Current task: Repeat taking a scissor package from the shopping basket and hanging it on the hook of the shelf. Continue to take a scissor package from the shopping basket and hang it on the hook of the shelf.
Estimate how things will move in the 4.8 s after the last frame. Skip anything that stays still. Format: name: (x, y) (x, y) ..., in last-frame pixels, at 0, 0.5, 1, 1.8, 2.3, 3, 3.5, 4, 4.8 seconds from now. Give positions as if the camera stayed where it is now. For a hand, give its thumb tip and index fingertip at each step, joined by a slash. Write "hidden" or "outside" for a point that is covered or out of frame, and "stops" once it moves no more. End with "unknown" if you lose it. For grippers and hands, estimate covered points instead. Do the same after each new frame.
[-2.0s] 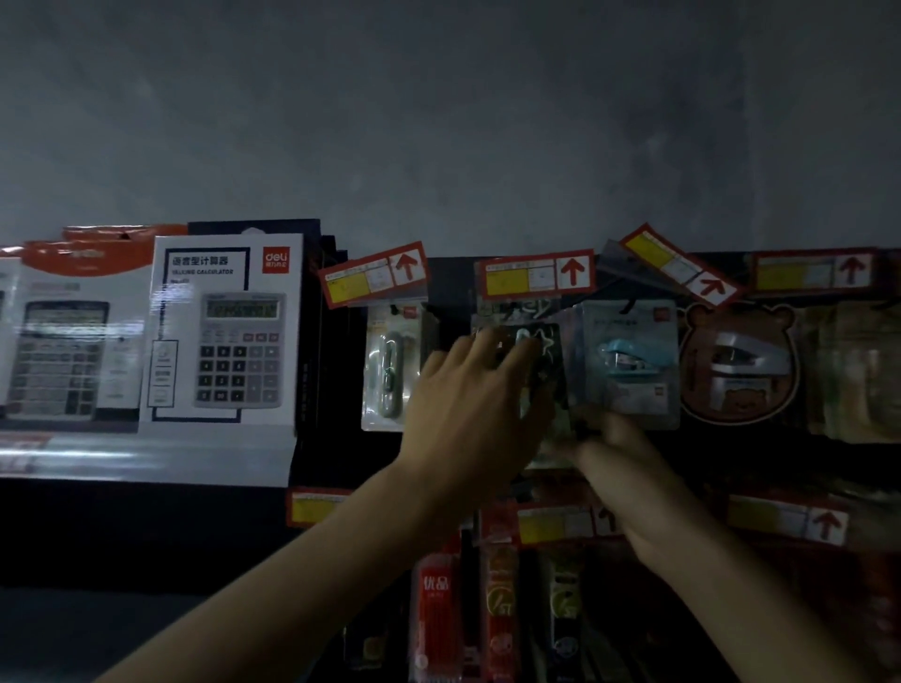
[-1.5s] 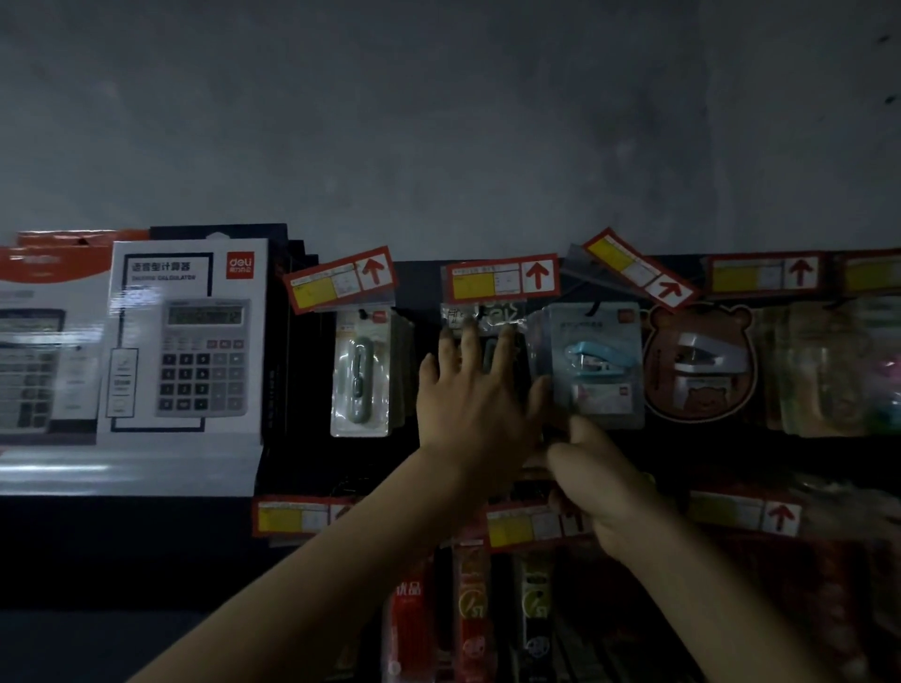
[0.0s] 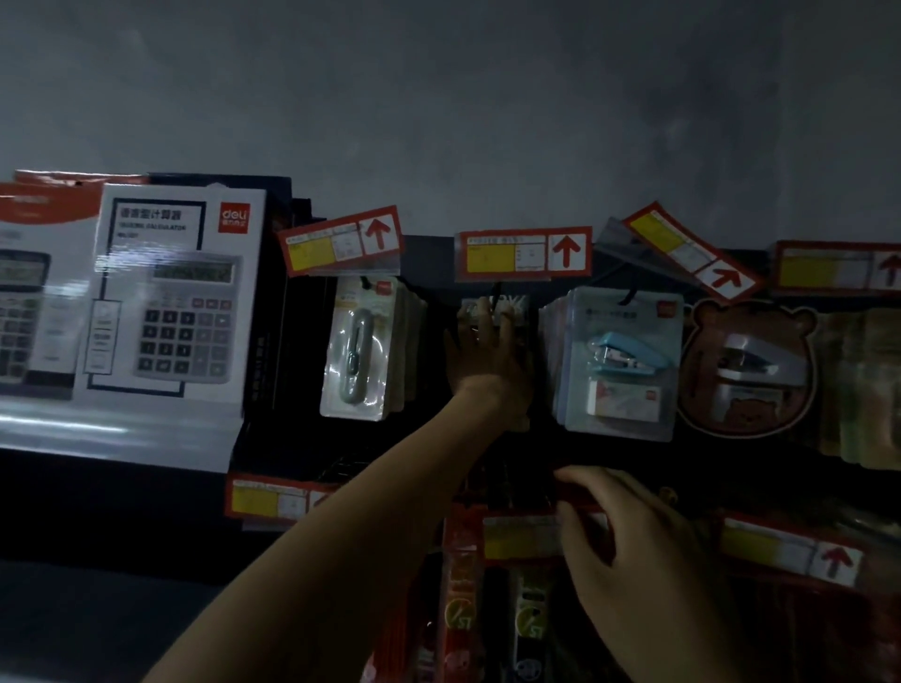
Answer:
left hand: (533, 377)/(508, 304) (524, 355)/(506, 309) (520, 355)/(504, 311) (550, 409)/(534, 341) (396, 604)/(394, 475) unknown
right hand: (553, 500)/(537, 466) (550, 529)/(537, 501) (555, 522)/(545, 504) (551, 507)/(552, 458) (440, 585)/(466, 502) unknown

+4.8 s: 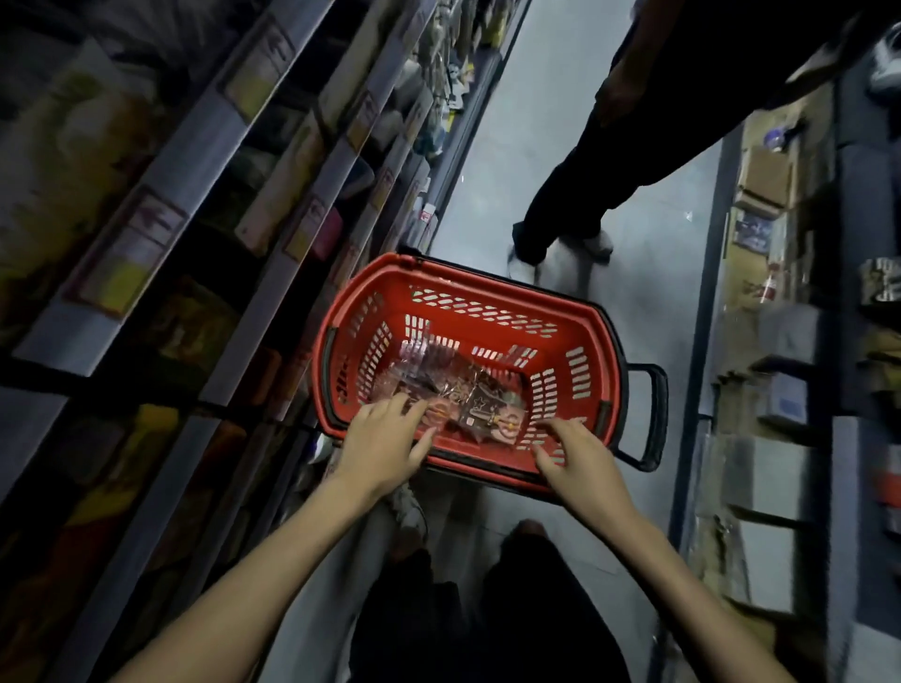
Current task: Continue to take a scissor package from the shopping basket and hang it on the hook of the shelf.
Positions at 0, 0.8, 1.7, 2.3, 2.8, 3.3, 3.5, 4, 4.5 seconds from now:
teal scissors package: hidden hidden hidden (472, 363) (489, 335) (558, 367) (644, 427) outside outside
pink scissors package: hidden (478, 400) (480, 398) (508, 364) (605, 352) (694, 473) (755, 587) outside hidden
left hand: (432, 430)/(420, 412) (413, 414)/(410, 410) (413, 413)/(409, 412) (480, 365)/(471, 357) (491, 343)/(487, 332) (552, 370)/(549, 356) (636, 423)/(635, 417) outside outside
right hand: (536, 453)/(538, 429) (482, 429)/(503, 367) (485, 414)/(494, 413) (506, 388)/(499, 358) (599, 368)/(598, 342) (696, 483)/(709, 469) (789, 605)/(778, 587) outside unknown

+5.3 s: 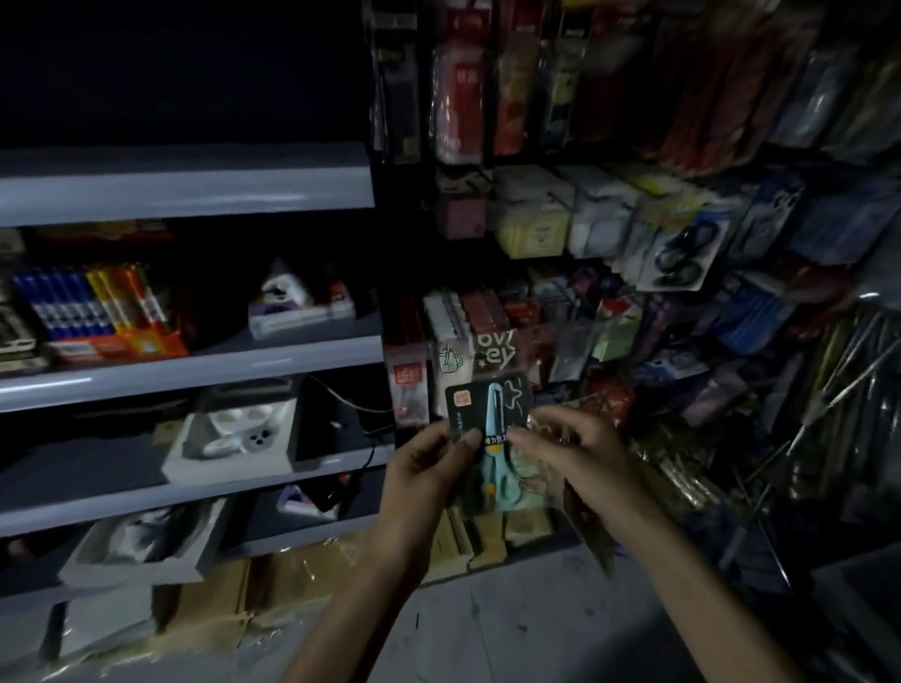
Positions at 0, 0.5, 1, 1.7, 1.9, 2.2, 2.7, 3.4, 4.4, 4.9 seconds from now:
teal scissors package: (489, 425) (533, 201) outside outside outside outside outside outside outside outside
pink scissors package: (586, 518) (622, 347) (696, 120) outside outside outside outside outside outside (638, 1)
left hand: (472, 436)/(484, 440) (481, 207)/(486, 206) outside outside outside outside outside outside outside outside
right hand: (507, 425)/(513, 418) (539, 248)/(544, 263) outside/(638, 10) outside outside outside outside outside outside outside

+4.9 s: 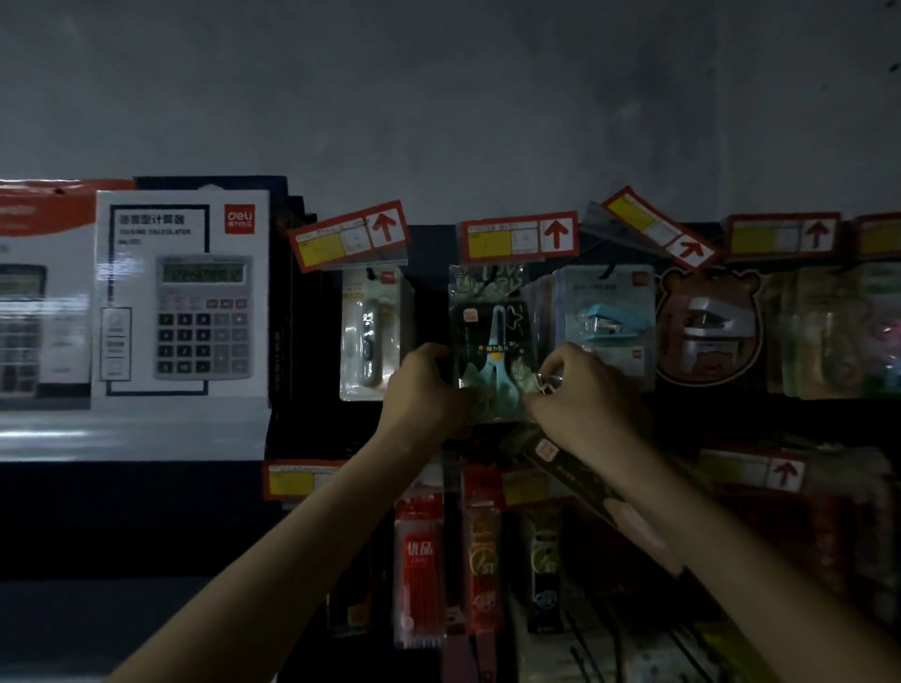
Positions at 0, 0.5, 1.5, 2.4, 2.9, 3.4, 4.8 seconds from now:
teal scissors package: (494, 345) (495, 342) (505, 331) (489, 326) (496, 328) (483, 327) (483, 327)
left hand: (481, 393)/(462, 360) (488, 396)/(458, 367) (535, 327)/(503, 271) (520, 328)/(492, 289) (526, 385)/(510, 362) (525, 431)/(506, 400) (541, 429)/(537, 399)
right hand: (527, 395)/(539, 379) (530, 387)/(545, 383) (569, 396)/(588, 392) (559, 411)/(587, 420) (558, 412)/(585, 422) (557, 413)/(584, 423) (623, 359)/(600, 407)

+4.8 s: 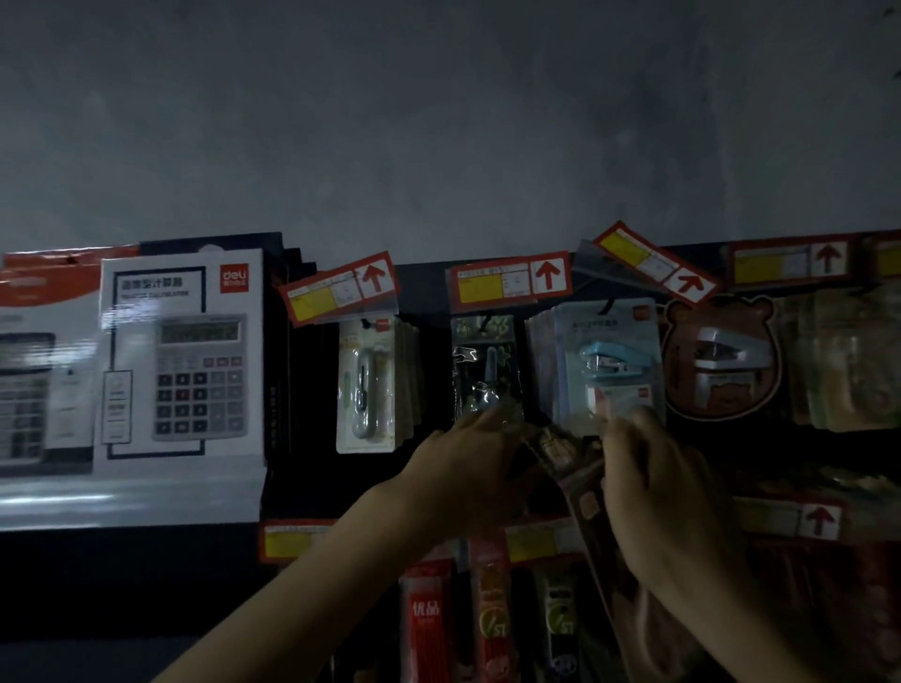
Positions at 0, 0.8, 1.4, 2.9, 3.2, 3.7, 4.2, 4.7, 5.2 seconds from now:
pink scissors package: (605, 542) (537, 507) (524, 454) (502, 391) (503, 392) (498, 397) (488, 397) (485, 387) (489, 381)
red and yellow price tag: (510, 279) (510, 279) (510, 279) (511, 253) (512, 265) (510, 280) stops
left hand: (545, 478)/(542, 442) (489, 498)/(488, 498) (461, 426)/(464, 428) (447, 251)/(451, 247) (450, 269)/(454, 260) (488, 461)/(473, 396) (493, 467)/(489, 401) (485, 465)/(481, 411) (489, 464)/(474, 411)
right hand: (622, 406)/(603, 456) (551, 397)/(551, 416) (546, 481)/(538, 476) (528, 395)/(515, 395) (527, 398)/(516, 396) (525, 409)/(514, 426) (497, 465)/(520, 422) (502, 467)/(486, 420) (513, 463)/(497, 414)

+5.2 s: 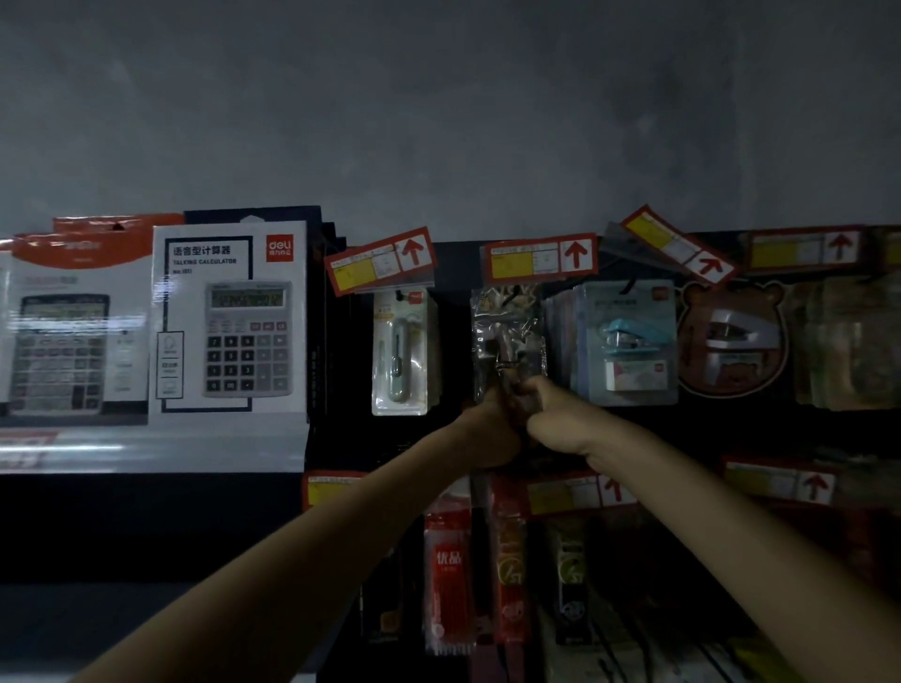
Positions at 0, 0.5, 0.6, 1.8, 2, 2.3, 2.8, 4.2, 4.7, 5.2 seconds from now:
left hand: (508, 432)/(493, 384) (521, 447)/(520, 400) (529, 440)/(523, 387) (555, 371)/(525, 296) (553, 372)/(525, 297) (552, 364)/(521, 301) (546, 349)/(518, 304) unknown
right hand: (532, 431)/(517, 386) (541, 439)/(515, 429) (541, 445)/(529, 449) (610, 447)/(602, 409) (609, 447)/(600, 406) (608, 445)/(598, 407) (609, 446)/(595, 410) (610, 446)/(596, 411) (608, 448)/(592, 419) (606, 447)/(593, 419)

